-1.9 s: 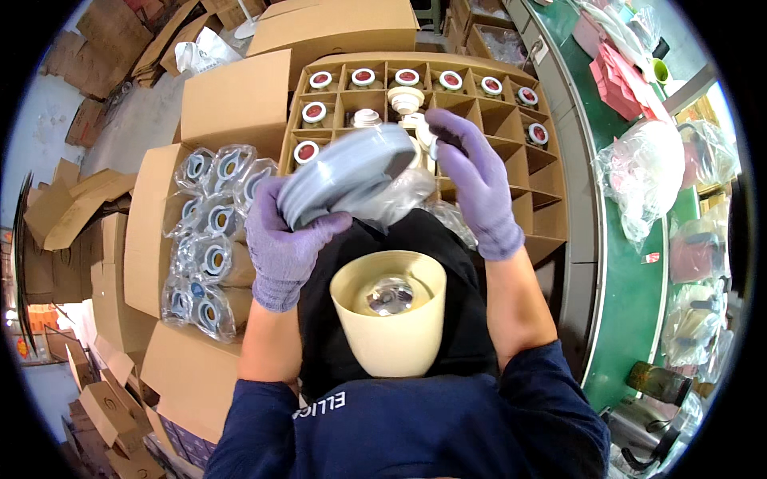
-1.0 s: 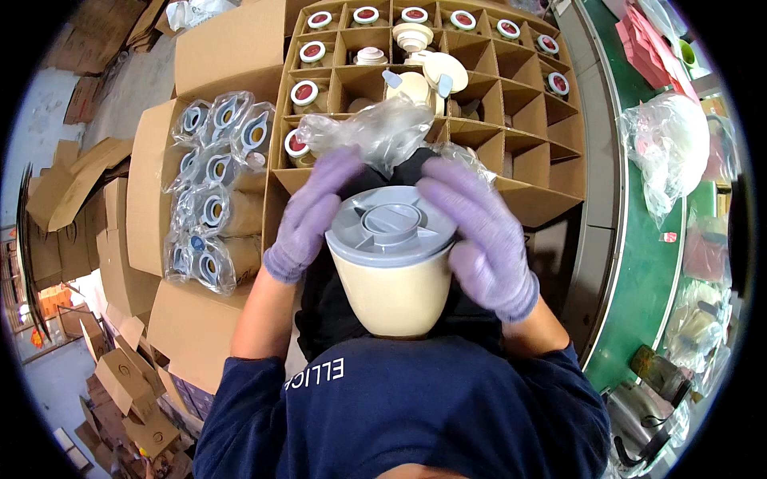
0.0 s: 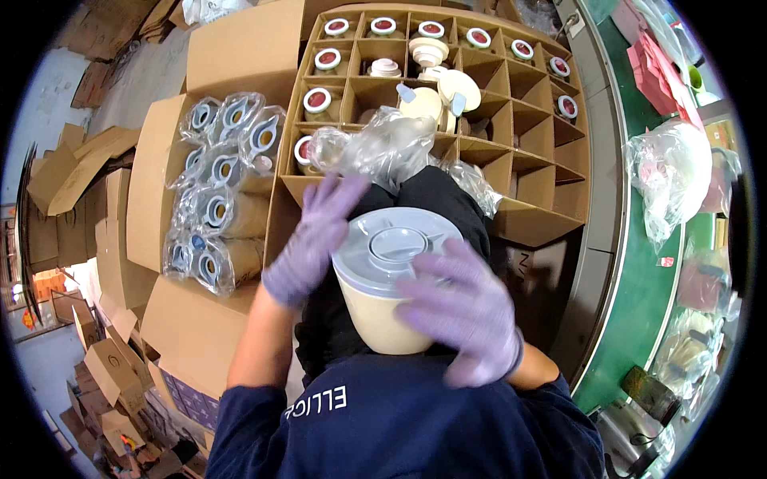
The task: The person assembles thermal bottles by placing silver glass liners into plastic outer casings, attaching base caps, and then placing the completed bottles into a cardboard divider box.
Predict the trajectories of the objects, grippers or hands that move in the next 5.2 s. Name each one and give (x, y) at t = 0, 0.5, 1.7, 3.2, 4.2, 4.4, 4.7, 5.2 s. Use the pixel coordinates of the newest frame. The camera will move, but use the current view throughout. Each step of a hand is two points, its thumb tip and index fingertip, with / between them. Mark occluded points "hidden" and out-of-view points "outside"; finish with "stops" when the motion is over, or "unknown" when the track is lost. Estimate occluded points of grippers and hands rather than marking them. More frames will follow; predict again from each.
cream thermos casing: (383, 319) (410, 304) (403, 301) (406, 290) hidden hidden hidden (368, 268)
grey-blue base cap: (395, 248) (421, 233) (414, 260) (414, 241) (498, 454) (490, 465) (453, 397) (356, 223)
left hand: (352, 229)/(363, 194) (384, 240)/(395, 188) (360, 225)/(375, 179) (343, 193)/(342, 151) (440, 270)/(451, 270) (417, 280)/(423, 284) (371, 282)/(378, 284) (317, 311)/(324, 292)
right hand: (430, 375)/(408, 308) (470, 206)/(432, 174) (447, 266)/(414, 206) (449, 247)/(432, 163) (460, 381)/(443, 368) (445, 403)/(433, 384) (426, 361)/(415, 332) (430, 87)/(465, 66)

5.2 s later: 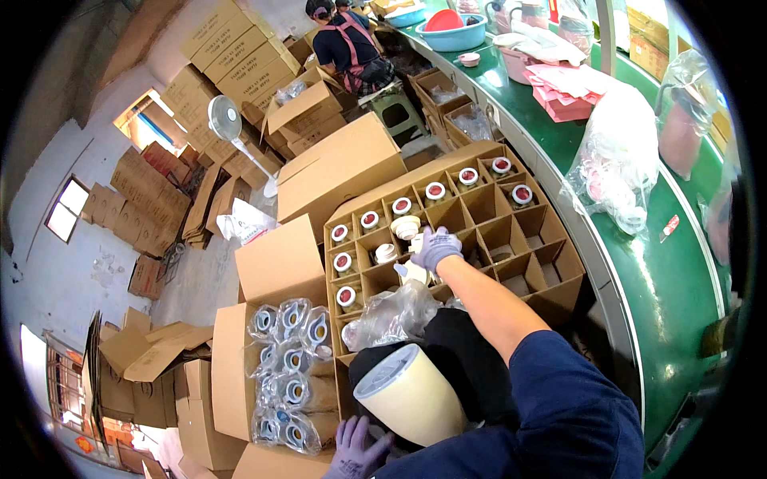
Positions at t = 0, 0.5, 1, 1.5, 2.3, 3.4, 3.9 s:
cream thermos casing: (413, 400) (428, 401) (424, 410) (423, 402) (428, 400) (410, 399) (381, 422)
grey-blue base cap: (386, 370) hidden hidden hidden hidden hidden (363, 388)
cream stopper lid with blue lever: (422, 243) (508, 333) (461, 394) (484, 394) (493, 388) (485, 452) hidden
left hand: (383, 441)/(386, 427) (403, 388)/(396, 380) (430, 420)/(415, 406) (451, 430)/(435, 410) (454, 422)/(440, 403) (456, 464)/(437, 451) (358, 335)/(338, 296)
right hand: (413, 254)/(430, 222) (517, 360)/(497, 287) (487, 408)/(427, 378) (496, 416)/(474, 372) (489, 396)/(505, 382) (438, 304)/(452, 275) (377, 351)/(339, 315)

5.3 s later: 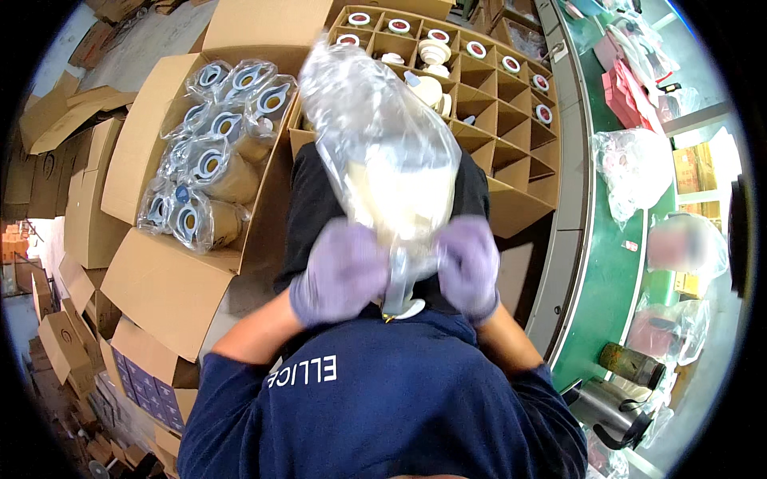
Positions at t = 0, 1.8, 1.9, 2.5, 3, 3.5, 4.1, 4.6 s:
cream thermos casing: (210, 224) (418, 126) (408, 128) (366, 204) (387, 236) (384, 241) (388, 238) (397, 226)
clear plastic bag: (199, 224) (450, 114) (443, 112) (459, 140) stops
grey-blue base cap: hidden (535, 160) (525, 156) (418, 164) (412, 170) (407, 161) (407, 148) (417, 150)
left hand: (383, 282)/(379, 273) (323, 148)/(316, 140) (311, 152)/(300, 137) (303, 218)/(336, 209) (328, 266)/(307, 262) (374, 157)/(385, 133) (327, 108)/(354, 97) (376, 64)/(406, 95)
right hand: (422, 271)/(425, 247) (534, 167)/(568, 131) (541, 155)/(567, 125) (505, 220)/(502, 219) (420, 203)/(427, 178) (455, 221)/(444, 154) (462, 182)/(440, 135) (452, 159)/(436, 126)

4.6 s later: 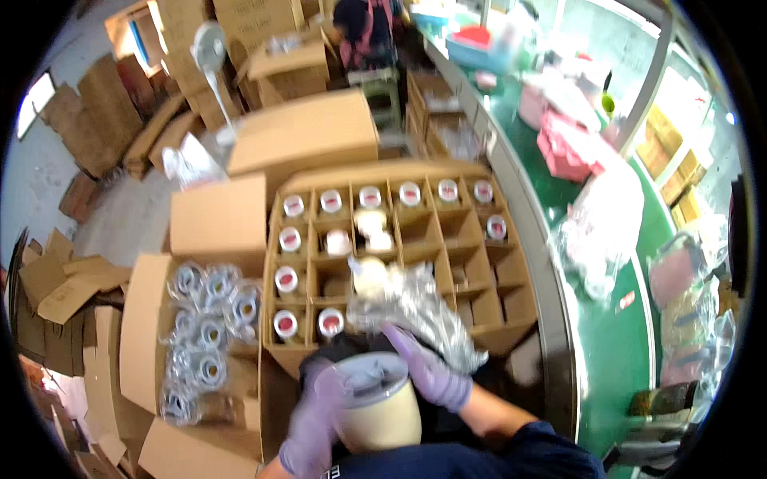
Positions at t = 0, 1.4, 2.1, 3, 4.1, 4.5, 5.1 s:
cream thermos casing: (381, 419) (363, 415) (363, 415) (363, 415) (363, 415) (363, 415) (417, 418)
grey-blue base cap: (369, 378) (315, 292) (312, 302) hidden hidden (313, 312) (313, 312)
silver glass liner: (495, 228) (495, 228) (506, 230) (342, 315) (365, 318) (411, 328) hidden
left hand: (303, 323)/(347, 319) (310, 319)/(312, 288) (283, 314)/(263, 289) (374, 337)/(280, 225) (276, 292)/(283, 272) (313, 428)/(283, 378) (369, 466)/(327, 400)
right hand: (404, 374)/(386, 333) (356, 302)/(345, 284) (491, 236)/(497, 229) (449, 267)/(441, 188) (372, 360)/(426, 261) (454, 332)/(439, 288) (463, 403)/(458, 373)

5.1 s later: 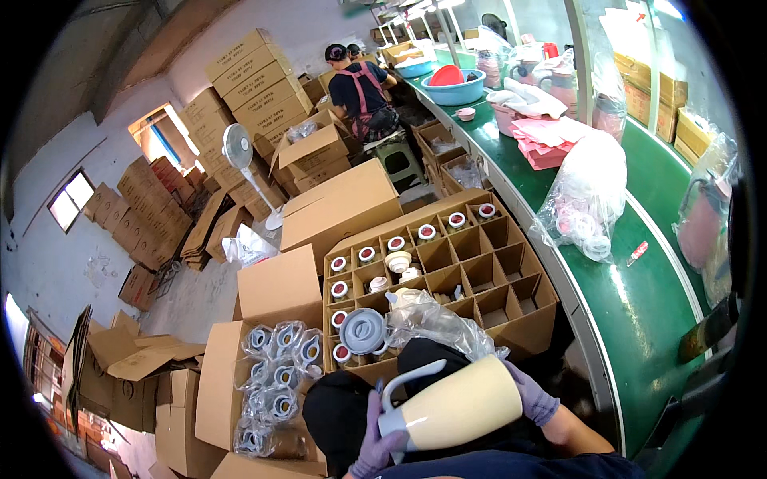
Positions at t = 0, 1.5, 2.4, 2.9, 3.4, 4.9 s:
cream thermos casing: (455, 407) (407, 420) (411, 411) stops
grey-blue base cap: (363, 331) (363, 331) (404, 380) (397, 379) (391, 380) (401, 375)
left hand: (404, 439)/(374, 393) (339, 366)/(329, 366) (377, 397)/(391, 383) (373, 373)/(393, 365) (370, 368)/(381, 361) (365, 363)/(367, 342)
right hand: (492, 385)/(487, 362) (373, 417)/(406, 397) (425, 376)/(414, 376) (416, 408)/(403, 387) (417, 392)/(402, 374) (421, 396)/(406, 370)

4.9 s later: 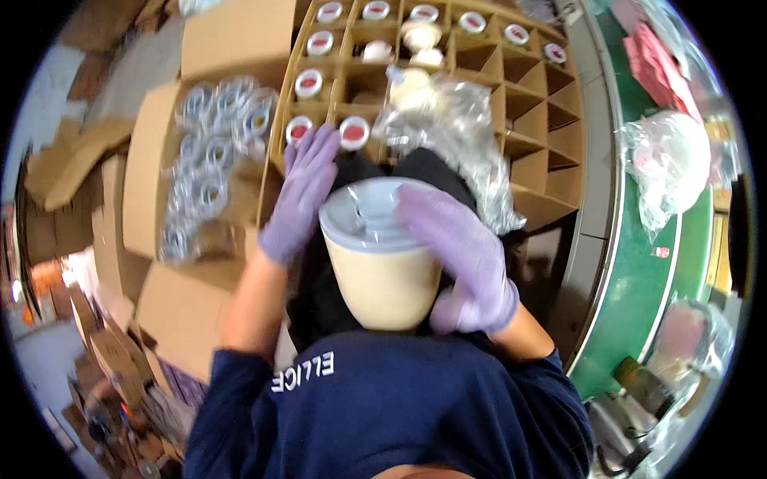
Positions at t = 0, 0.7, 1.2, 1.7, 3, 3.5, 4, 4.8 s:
cream thermos casing: (383, 283) (383, 283) (364, 282) (364, 282) (378, 298) (391, 294) (367, 246) (380, 243)
grey-blue base cap: (379, 213) (380, 209) (378, 207) (379, 201) (380, 234) (453, 301) (357, 180) hidden
cream stopper lid with blue lever: (421, 35) (421, 35) (421, 35) (421, 35) (421, 35) (421, 35) (421, 35) (431, 205)
left hand: (328, 174)/(338, 138) (337, 133)/(366, 131) (317, 178)/(323, 142) (317, 143)/(332, 139) (343, 166)/(371, 123) (377, 309)/(366, 306) (330, 299)/(330, 264) (344, 220)/(343, 203)
right hand: (419, 293)/(397, 219) (435, 178)/(421, 131) (408, 283)/(384, 178) (400, 285)/(375, 180) (409, 251)/(390, 221) (452, 308)/(458, 281) (340, 126)/(357, 104) (410, 250)/(429, 179)

